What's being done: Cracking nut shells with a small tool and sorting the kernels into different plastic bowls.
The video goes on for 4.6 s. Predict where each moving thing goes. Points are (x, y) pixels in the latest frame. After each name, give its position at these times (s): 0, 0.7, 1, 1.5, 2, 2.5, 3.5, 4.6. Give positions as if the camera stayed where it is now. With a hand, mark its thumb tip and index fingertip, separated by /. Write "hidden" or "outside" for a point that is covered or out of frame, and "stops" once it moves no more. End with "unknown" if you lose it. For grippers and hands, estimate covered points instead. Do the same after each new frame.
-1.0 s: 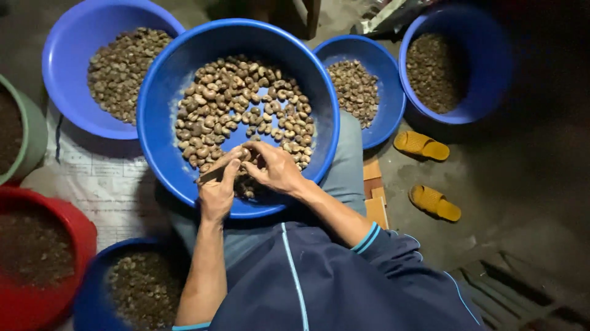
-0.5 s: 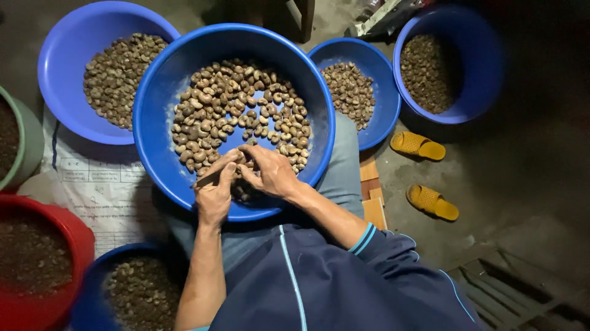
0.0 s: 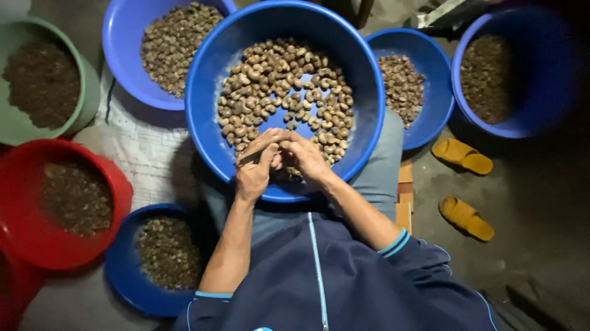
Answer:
brown cashew nut: (279, 147) (378, 94) hidden hidden hidden hidden hidden hidden
right hand: (283, 145)/(274, 139) (372, 96)/(372, 91) (394, 92)/(397, 83) (296, 142)/(291, 137) (288, 134)/(281, 129) (280, 141)/(275, 130) (288, 146)/(287, 130) (276, 154)/(280, 133)

